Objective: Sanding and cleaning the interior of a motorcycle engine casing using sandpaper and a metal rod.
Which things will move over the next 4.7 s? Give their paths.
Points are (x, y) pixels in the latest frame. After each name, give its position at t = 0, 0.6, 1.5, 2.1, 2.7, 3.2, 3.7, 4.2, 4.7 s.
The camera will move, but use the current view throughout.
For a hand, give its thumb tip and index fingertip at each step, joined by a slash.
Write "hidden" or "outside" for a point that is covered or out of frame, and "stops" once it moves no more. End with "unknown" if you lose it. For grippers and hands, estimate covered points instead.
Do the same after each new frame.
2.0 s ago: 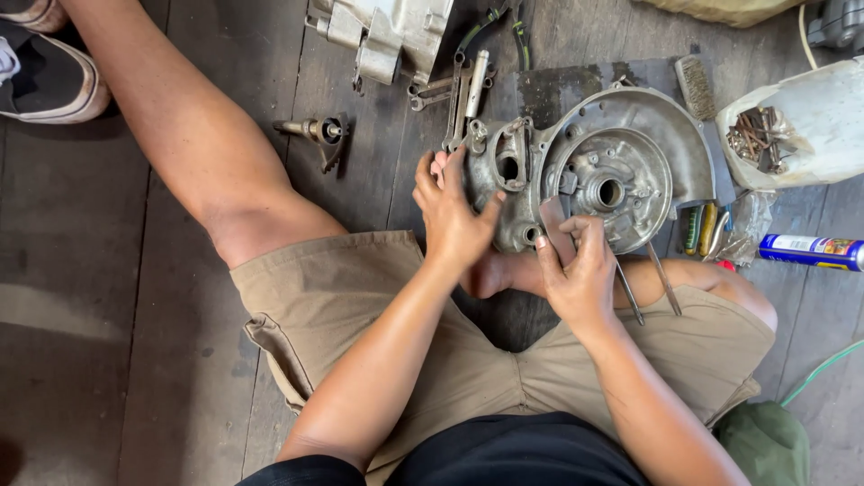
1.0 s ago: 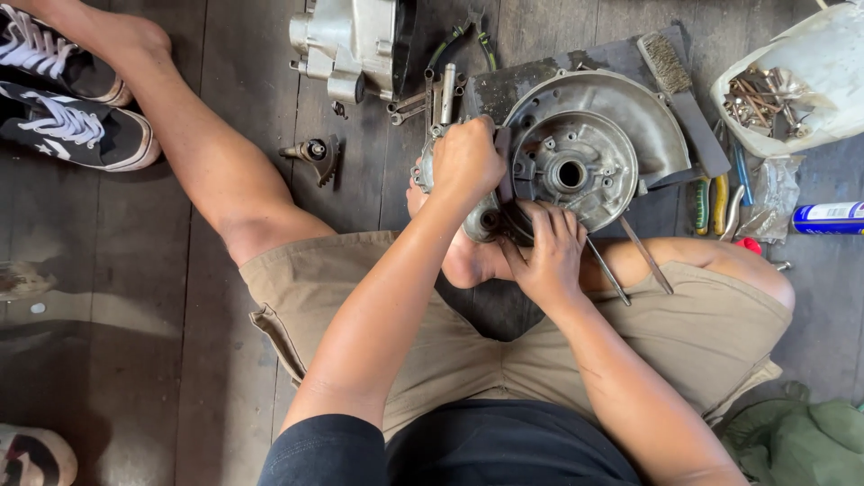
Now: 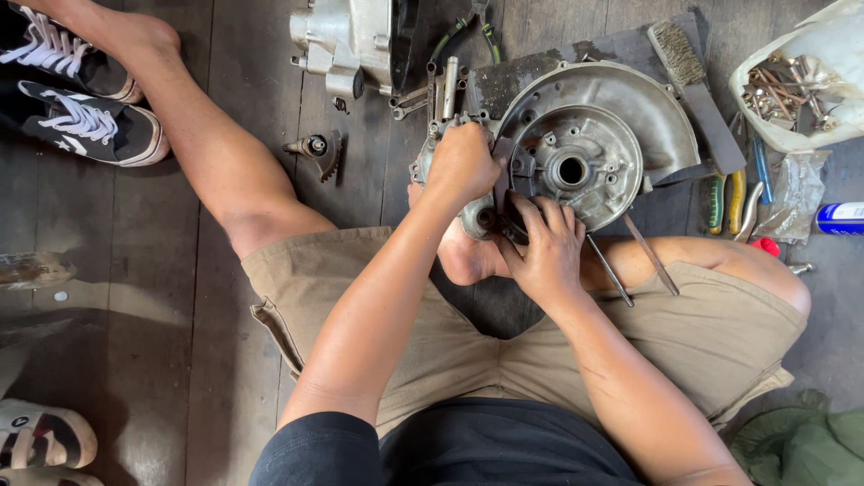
round silver engine casing half with long studs: (567, 155) (564, 154) (563, 154) (562, 150) (561, 151) (557, 154) stops
folded reddish-brown sandpaper: (502, 170) (499, 175) (501, 175) (502, 179) (496, 178) (498, 164) (495, 169) (485, 149) (494, 166)
left hand: (497, 158)/(485, 162) (494, 158)/(480, 165) (483, 163)/(482, 162) (494, 157)/(488, 156) (494, 161)/(487, 158) (500, 138)/(490, 142) (491, 152)/(488, 156) (479, 149)/(472, 149) (490, 163)/(485, 165)
right hand: (499, 238)/(512, 196) (502, 231)/(515, 193) (503, 217)/(506, 204) (506, 222)/(516, 203) (507, 219)/(513, 203) (506, 223)/(509, 208) stops

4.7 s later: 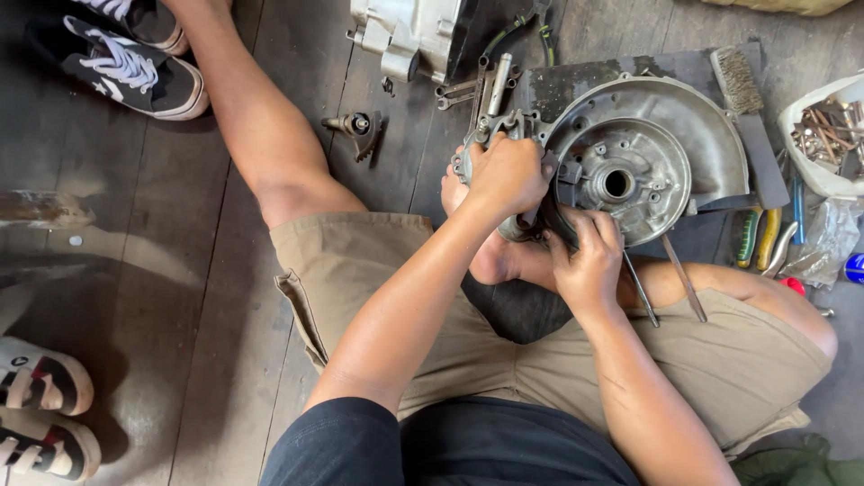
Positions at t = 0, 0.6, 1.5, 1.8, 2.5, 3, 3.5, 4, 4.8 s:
round silver engine casing half with long studs: (612, 166) (614, 172) (612, 178) (616, 179) (603, 178) (600, 176) (602, 180) (591, 171) (585, 164)
folded reddish-brown sandpaper: (547, 175) (557, 175) (616, 113) (661, 130) (598, 121) (655, 133) (645, 132) (667, 148) (673, 167)
left hand: (544, 171)/(536, 173) (545, 148)/(551, 150) (600, 109)/(608, 111) (650, 123)/(661, 130) (577, 123)/(587, 119) (646, 126)/(649, 130) (643, 129)/(645, 117) (664, 142)/(659, 137) (660, 164)/(669, 158)

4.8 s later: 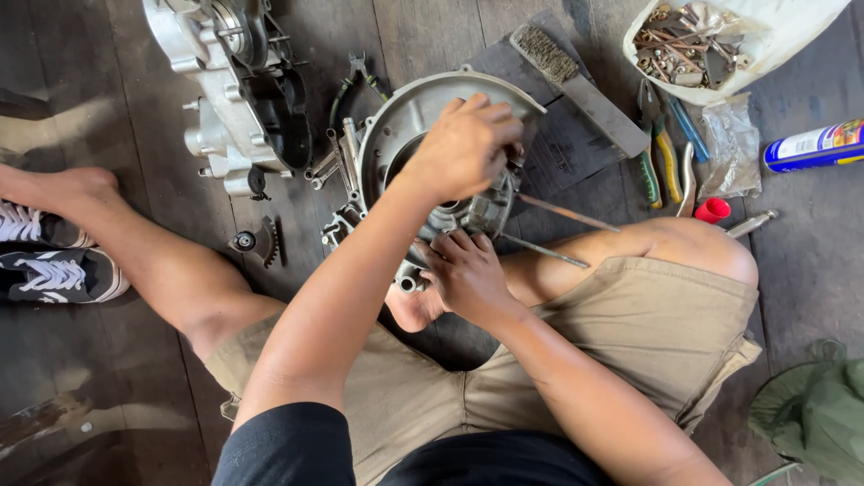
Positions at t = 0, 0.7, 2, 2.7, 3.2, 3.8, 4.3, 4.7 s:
round silver engine casing half with long studs: (443, 178) (451, 180) (436, 180) (425, 180) (430, 182) (412, 184) (419, 185) (422, 182)
folded reddish-brown sandpaper: (513, 151) (523, 150) (489, 131) (387, 139) (442, 126) (408, 128) (413, 142) (418, 155)
left hand: (500, 154)/(505, 144) (509, 150)/(517, 149) (464, 120)/(490, 125) (378, 144)/(383, 136) (427, 118)/(445, 118) (403, 131)/(410, 123) (440, 132)/(453, 133) (419, 146)/(426, 140)
right hand: (426, 271)/(422, 245) (420, 266)/(419, 239) (421, 253)/(422, 224) (414, 272)/(429, 268) (419, 274)/(420, 253) (421, 280)/(419, 262) (425, 281)/(423, 263) (423, 275)/(422, 254)

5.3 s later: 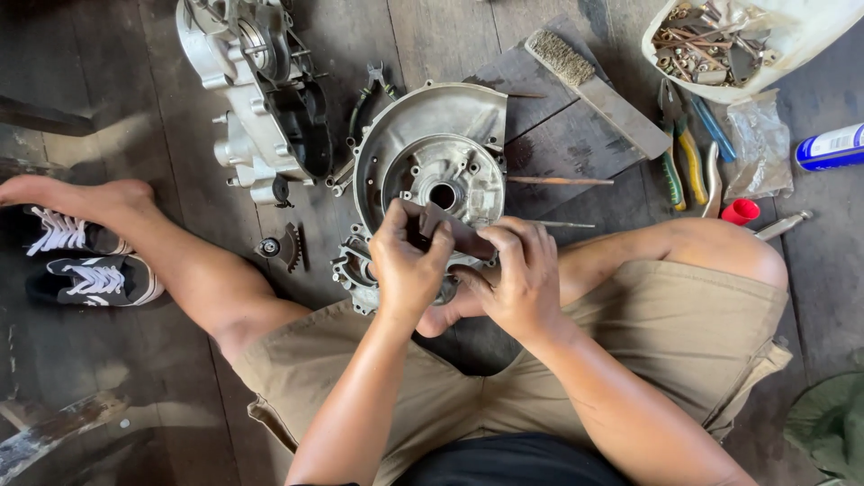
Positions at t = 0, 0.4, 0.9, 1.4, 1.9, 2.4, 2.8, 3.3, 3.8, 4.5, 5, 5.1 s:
folded reddish-brown sandpaper: (456, 232) (493, 224) (530, 170) (497, 144) (494, 137) (480, 128) (499, 155) (507, 159) (505, 166) (485, 141) (502, 153) (495, 143)
left hand: (447, 226)/(431, 225) (469, 245)/(459, 223) (472, 227)/(411, 166) (491, 221)/(439, 157) (504, 229)/(447, 156) (504, 227)/(448, 157) (500, 231)/(450, 160) (505, 234)/(454, 159) (505, 239)/(455, 163) (512, 233)/(448, 157) stops
right hand: (452, 262)/(480, 230) (483, 245)/(487, 245) (532, 184)/(542, 174) (505, 155)/(508, 139) (503, 148)/(498, 141) (489, 134)/(481, 121) (496, 147)/(492, 142) (506, 152)/(517, 153) (503, 161)/(519, 161) (494, 140)/(496, 140) (510, 151)/(510, 147) (507, 142)/(506, 138)

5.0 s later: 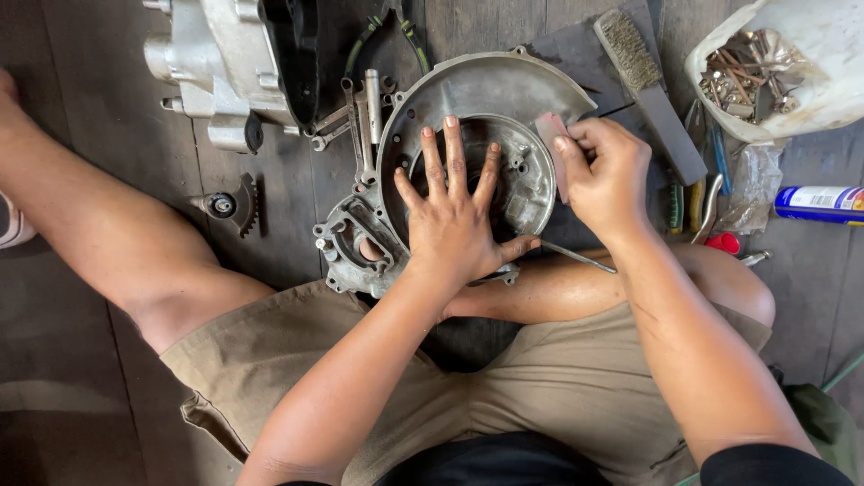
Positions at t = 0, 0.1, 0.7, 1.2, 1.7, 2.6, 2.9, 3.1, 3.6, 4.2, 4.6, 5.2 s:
round silver engine casing half with long studs: (463, 171) (464, 171) (458, 171) (457, 173) (465, 161) (466, 161) (466, 157) (466, 157) (464, 156) (466, 154) (464, 165) (461, 168)
folded reddish-brown sandpaper: (553, 146) (547, 132) (562, 195) (560, 191) (539, 209) (548, 192) (549, 195) (545, 215) (556, 181) (566, 152) (550, 135) (507, 98)
left hand: (538, 238)/(491, 140) (540, 235)/(489, 138) (535, 232)/(485, 138) (526, 228)/(484, 138) (530, 213)/(490, 130) (519, 211)/(490, 135) (520, 207)/(489, 132) (523, 204)/(492, 128) (520, 208)/(488, 131) (523, 209)/(492, 132) (537, 210)/(489, 124) (538, 207)/(486, 128)
right hand: (563, 146)/(566, 141) (560, 133)/(563, 130) (571, 190)/(575, 190) (569, 185)/(575, 185) (539, 202)/(550, 198) (554, 183)/(557, 187) (555, 184)/(558, 191) (550, 207)/(559, 218) (559, 174)/(566, 184) (568, 155)/(572, 167) (554, 148)/(562, 141) (515, 105)/(518, 96)

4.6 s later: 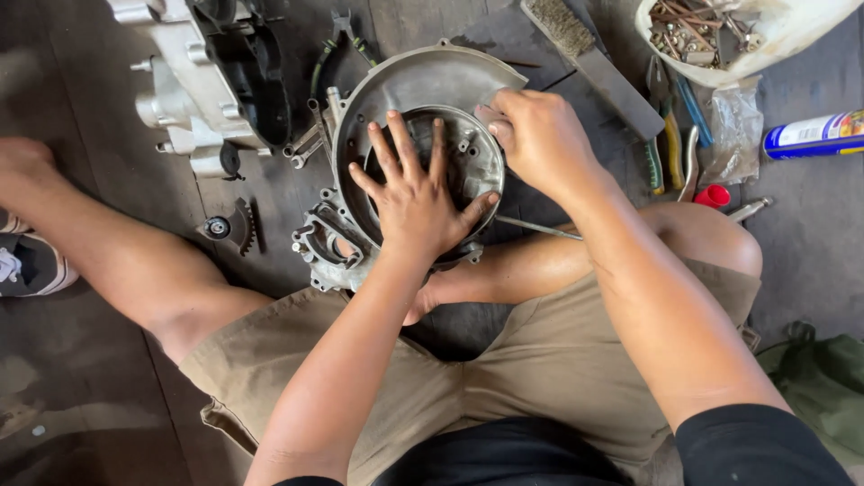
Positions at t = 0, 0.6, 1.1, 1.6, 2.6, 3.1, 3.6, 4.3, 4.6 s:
folded reddish-brown sandpaper: (489, 119) (443, 92) (431, 94) (429, 99) (435, 104) (411, 102) (446, 98) (431, 102) (458, 100)
left hand: (498, 193)/(435, 119) (498, 191)/(433, 124) (497, 195)/(437, 126) (502, 196)/(443, 125) (482, 227)/(408, 138) (483, 227)/(411, 143) (485, 226)/(411, 142) (488, 228)/(418, 143) (486, 232)/(418, 143)
right hand: (496, 131)/(501, 122) (452, 97)/(453, 88) (440, 97)/(430, 88) (441, 102)/(435, 98) (454, 107)/(436, 99) (429, 101)/(413, 102) (465, 105)/(449, 88) (443, 100)/(429, 99) (474, 106)/(462, 98)

